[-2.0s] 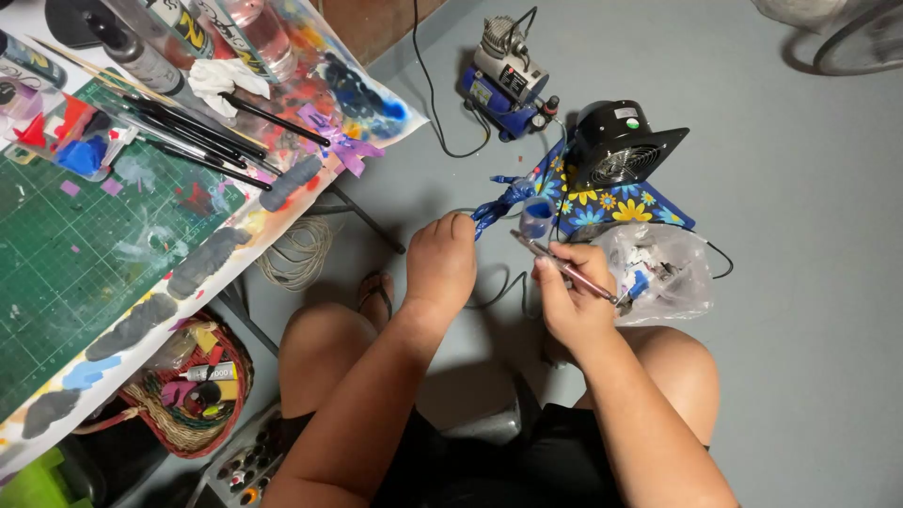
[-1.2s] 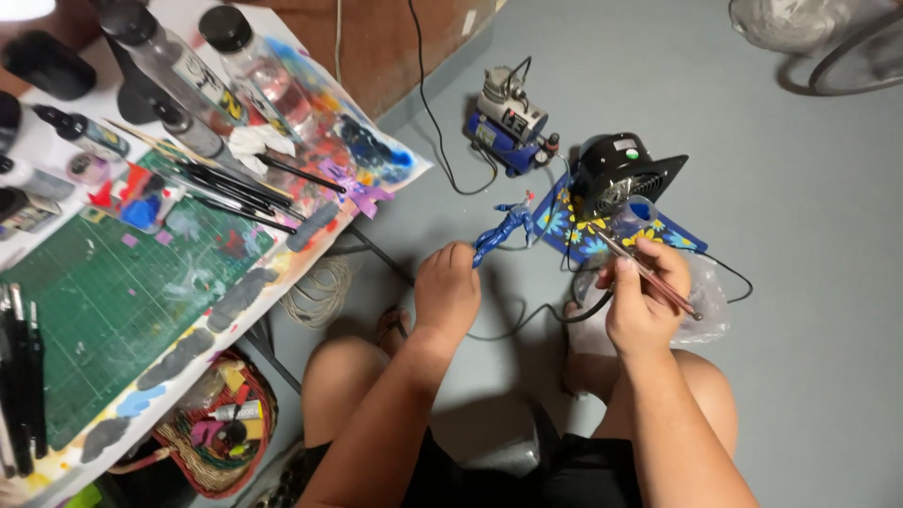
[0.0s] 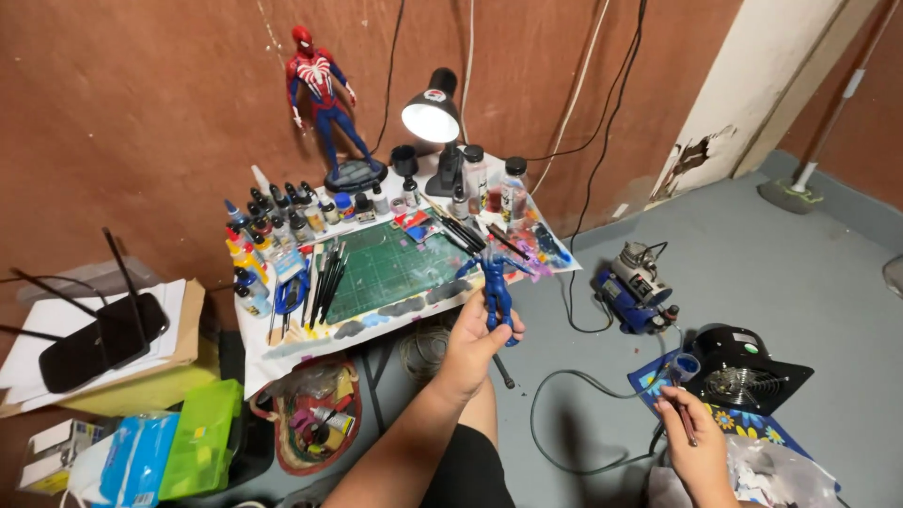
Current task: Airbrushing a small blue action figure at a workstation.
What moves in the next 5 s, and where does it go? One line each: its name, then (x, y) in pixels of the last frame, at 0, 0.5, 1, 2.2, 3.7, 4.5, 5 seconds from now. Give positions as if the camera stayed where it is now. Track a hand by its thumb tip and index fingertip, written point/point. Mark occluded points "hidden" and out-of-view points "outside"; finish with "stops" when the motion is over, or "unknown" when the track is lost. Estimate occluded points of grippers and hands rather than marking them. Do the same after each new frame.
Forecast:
small blue action figure: (495, 288) (459, 315) (439, 308) (319, 129) (388, 214) (392, 223) (397, 224)
airbrush with blue paint cup: (681, 409) (692, 421) (700, 417) (699, 410) stops
left hand: (510, 325)/(504, 285) (455, 316)/(475, 300) (455, 315)/(461, 305) (334, 141)/(333, 137) (398, 226)/(381, 211) (397, 230)/(389, 218) (409, 237)/(398, 219)
right hand: (665, 406)/(664, 391) (676, 415)/(673, 404) (686, 411)/(684, 401) (682, 402)/(683, 393) stops

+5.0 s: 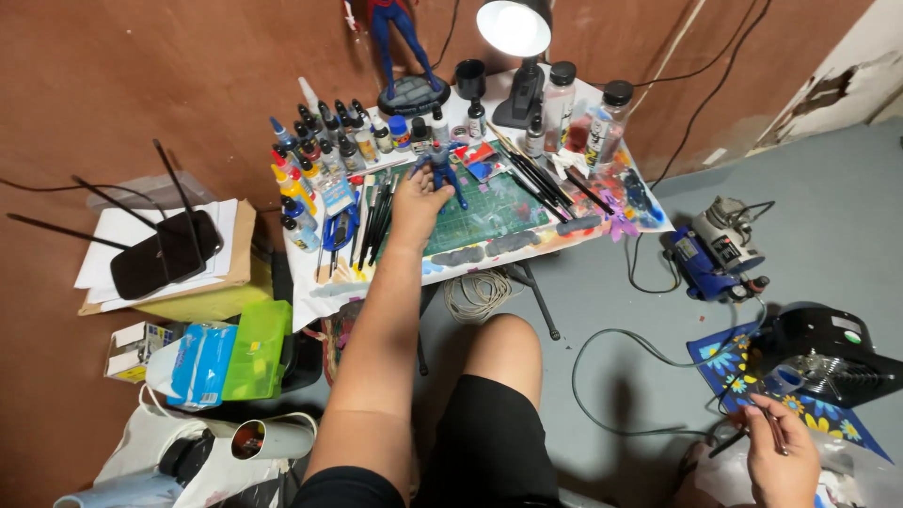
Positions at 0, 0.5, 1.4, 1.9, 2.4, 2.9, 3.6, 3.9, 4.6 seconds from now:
small blue action figure: (443, 172) (445, 173) (594, 282) (668, 351) (681, 368) (679, 371) (675, 362) stops
airbrush with blue paint cup: (769, 421) (770, 422) (788, 413) (720, 353) (726, 361) (719, 372) (703, 359) stops
left hand: (455, 188)/(445, 166) (461, 187)/(458, 176) (596, 307)/(604, 294) (661, 376)/(664, 372) (680, 375)/(682, 388) (665, 371)/(671, 375) (667, 369)/(674, 363) (671, 372)/(671, 360) (667, 371)/(668, 357)
right hand: (754, 406)/(753, 396) (753, 408)/(753, 398) (767, 397)/(767, 388) (704, 352)/(708, 333) (712, 360)/(719, 354) (712, 365)/(711, 368) (693, 353)/(684, 355) (692, 355)/(682, 358) (686, 351)/(676, 352)

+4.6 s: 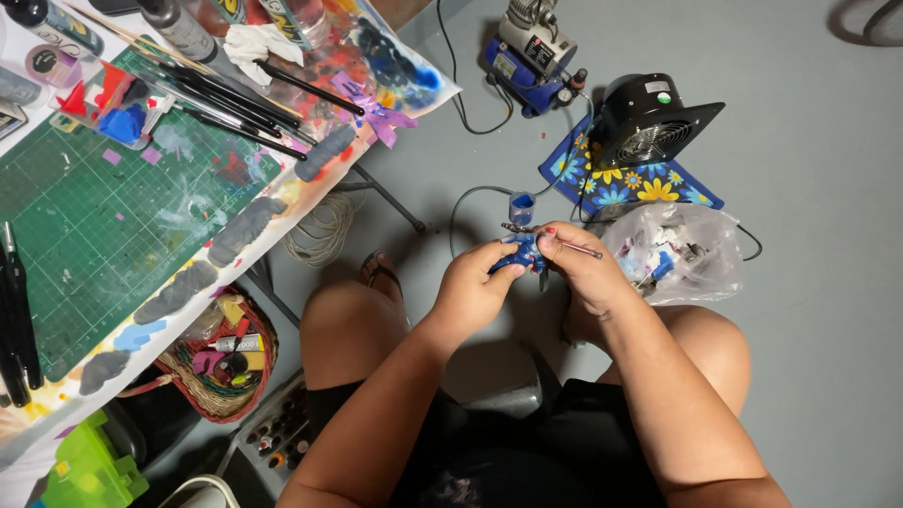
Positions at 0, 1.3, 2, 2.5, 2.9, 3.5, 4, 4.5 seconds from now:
small blue action figure: (521, 254) (517, 255) (493, 218) (499, 224) stops
airbrush with blue paint cup: (550, 238) (541, 237) (611, 221) (578, 245) stops
left hand: (522, 264)/(518, 245) (513, 266)/(516, 254) (496, 231)/(499, 221) (506, 235)/(502, 224) stops
right hand: (531, 236)/(523, 240) (530, 230)/(525, 242) (596, 222)/(598, 196) (567, 244)/(570, 226) stops

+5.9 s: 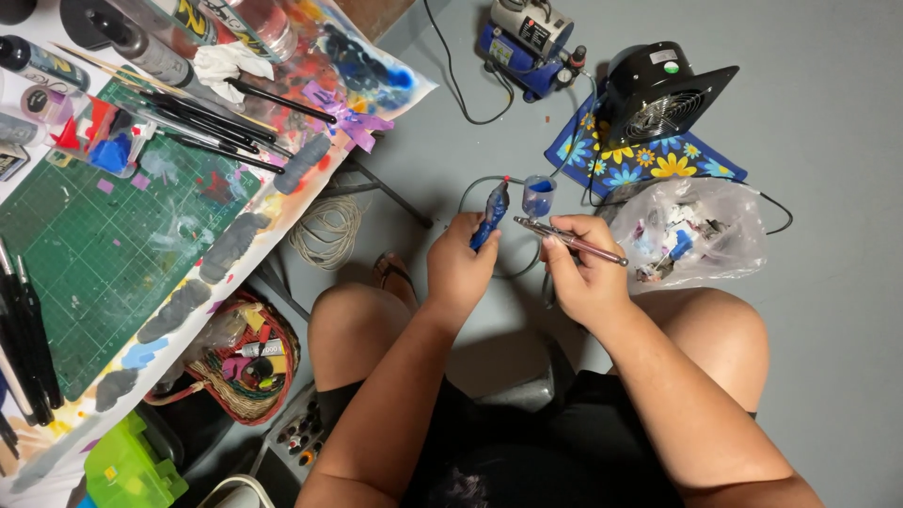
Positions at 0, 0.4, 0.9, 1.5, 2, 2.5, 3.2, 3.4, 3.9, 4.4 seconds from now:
small blue action figure: (490, 219) (490, 219) (491, 220) (489, 220) (490, 220) (491, 217) (492, 218) (491, 220) (494, 228) (506, 267)
airbrush with blue paint cup: (563, 237) (562, 239) (560, 239) (565, 234) (565, 233) (568, 235) (569, 234) (575, 236) (589, 227) (561, 212)
left hand: (495, 232)/(479, 218) (496, 232)/(480, 219) (495, 233)/(480, 218) (494, 233)/(478, 219) (494, 231)/(479, 216) (494, 231)/(483, 219) (494, 227)/(495, 221) (482, 221)/(490, 223) (484, 218)/(506, 227) (494, 259)/(530, 272)
right hand: (550, 238)/(555, 224) (549, 239)/(554, 225) (547, 240)/(552, 225) (551, 234)/(557, 218) (553, 234)/(558, 220) (554, 234)/(560, 219) (555, 235)/(562, 213) (560, 235)/(563, 214) (572, 215)/(562, 203) (527, 228)/(543, 206)

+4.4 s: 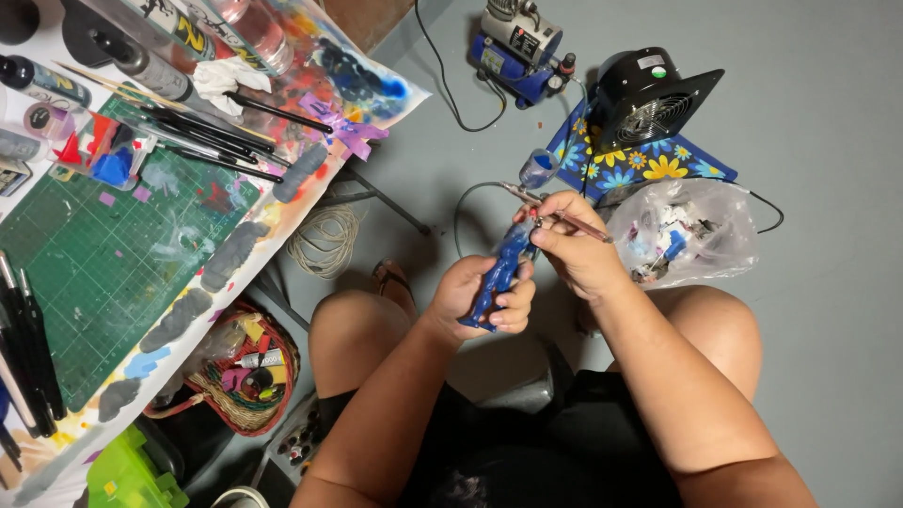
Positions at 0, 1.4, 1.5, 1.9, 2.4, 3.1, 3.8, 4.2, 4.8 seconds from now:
small blue action figure: (502, 268) (515, 247) (515, 247) (518, 246) (523, 244) (522, 246) (485, 218) stops
airbrush with blue paint cup: (555, 213) (566, 204) (566, 204) (563, 205) (568, 203) (560, 212) (600, 218) (583, 231) (575, 235)
left hand: (490, 260)/(526, 272) (517, 256)/(513, 246) (515, 256)/(514, 247) (520, 257)/(521, 253) (530, 252)/(529, 240) (520, 257)/(521, 249) (491, 236)/(487, 224) stops
right hand: (522, 230)/(536, 207) (531, 224)/(554, 198) (530, 223)/(552, 199) (532, 221)/(549, 201) (537, 218)/(554, 197) (535, 220)/(546, 204) (586, 218)/(597, 192) (573, 232)/(576, 209) (561, 236)/(565, 218)

